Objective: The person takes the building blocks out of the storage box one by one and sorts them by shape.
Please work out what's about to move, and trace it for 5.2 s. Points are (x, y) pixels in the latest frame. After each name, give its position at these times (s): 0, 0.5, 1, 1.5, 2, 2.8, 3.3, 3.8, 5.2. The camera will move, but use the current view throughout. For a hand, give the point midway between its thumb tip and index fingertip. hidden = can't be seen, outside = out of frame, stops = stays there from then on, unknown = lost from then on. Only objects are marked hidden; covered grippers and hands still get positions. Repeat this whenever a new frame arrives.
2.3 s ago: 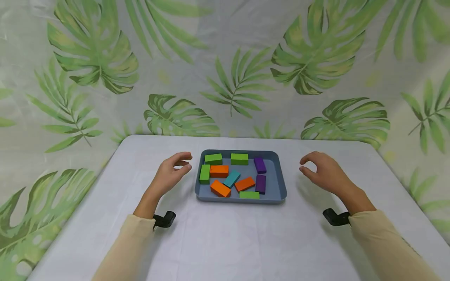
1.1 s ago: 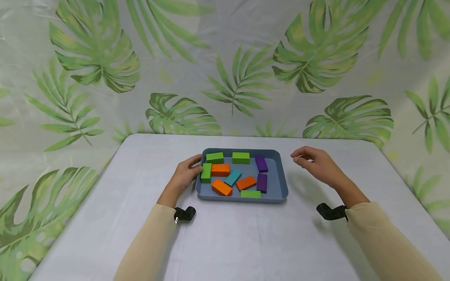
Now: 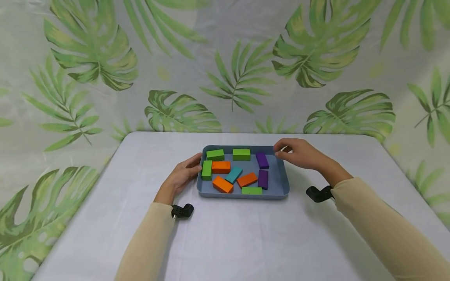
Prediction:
teal rectangular block: (234, 174) (234, 174) (234, 174) (234, 174) (234, 174) (233, 174) (234, 173) (235, 173) (252, 154)
right hand: (277, 153) (259, 148) (245, 146) (239, 151) (233, 156) (239, 170) (238, 170) (242, 170) (258, 154)

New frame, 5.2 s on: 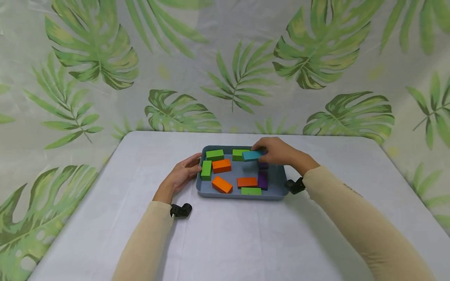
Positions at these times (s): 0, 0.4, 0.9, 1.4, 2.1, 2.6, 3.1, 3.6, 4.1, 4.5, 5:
teal rectangular block: (252, 155) (267, 152) (287, 149) (293, 152) (293, 158) stops
right hand: (258, 155) (273, 151) (291, 149) (298, 152) (299, 158) (298, 157) (298, 157) (298, 151) (289, 145) (272, 151) (253, 170)

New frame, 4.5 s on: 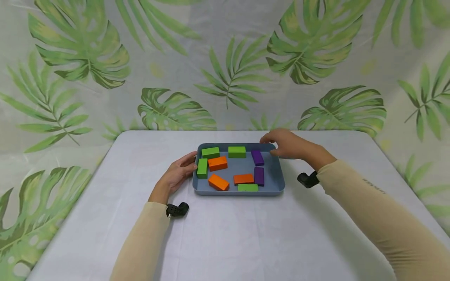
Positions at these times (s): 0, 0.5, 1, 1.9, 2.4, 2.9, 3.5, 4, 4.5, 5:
orange rectangular block: (243, 179) (243, 179) (243, 179) (241, 177) (241, 177) (240, 177) (241, 170) (257, 161) (279, 154) (298, 156)
right hand: (267, 147) (249, 167) (249, 176) (245, 175) (245, 176) (244, 176) (245, 170) (261, 161) (282, 155) (299, 156)

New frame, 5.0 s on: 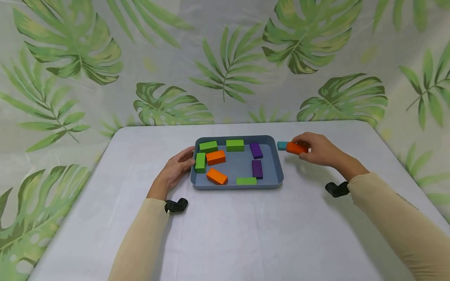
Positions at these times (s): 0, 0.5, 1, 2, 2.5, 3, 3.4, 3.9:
orange rectangular block: (297, 148) (306, 147) (312, 145) (306, 147) stops
right hand: (298, 149) (307, 148) (312, 146) (307, 147) (308, 147) (308, 147) (297, 142) (265, 149)

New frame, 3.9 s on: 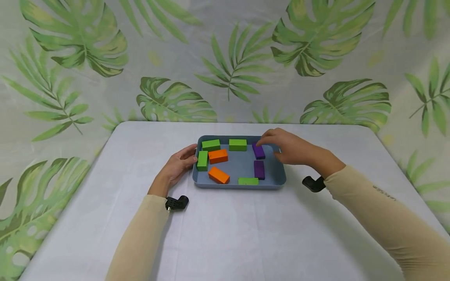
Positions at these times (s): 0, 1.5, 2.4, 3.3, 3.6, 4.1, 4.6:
purple rectangular block: (259, 169) (256, 170) (257, 167) (282, 147) (301, 147) (328, 156) (332, 154)
right hand: (269, 150) (259, 170) (258, 168) (283, 149) (301, 148) (328, 156) (333, 155)

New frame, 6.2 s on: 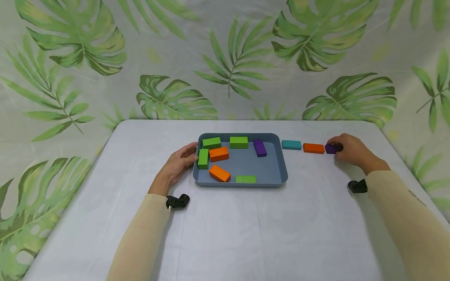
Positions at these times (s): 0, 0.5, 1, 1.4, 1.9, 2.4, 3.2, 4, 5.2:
purple rectangular block: (259, 148) (259, 148) (259, 148) (259, 148) (258, 149) (255, 149) (257, 148) (289, 140) (310, 162)
right hand: (334, 149) (330, 140) (283, 133) (260, 138) (262, 146) (260, 150) (258, 149) (289, 142) (308, 161)

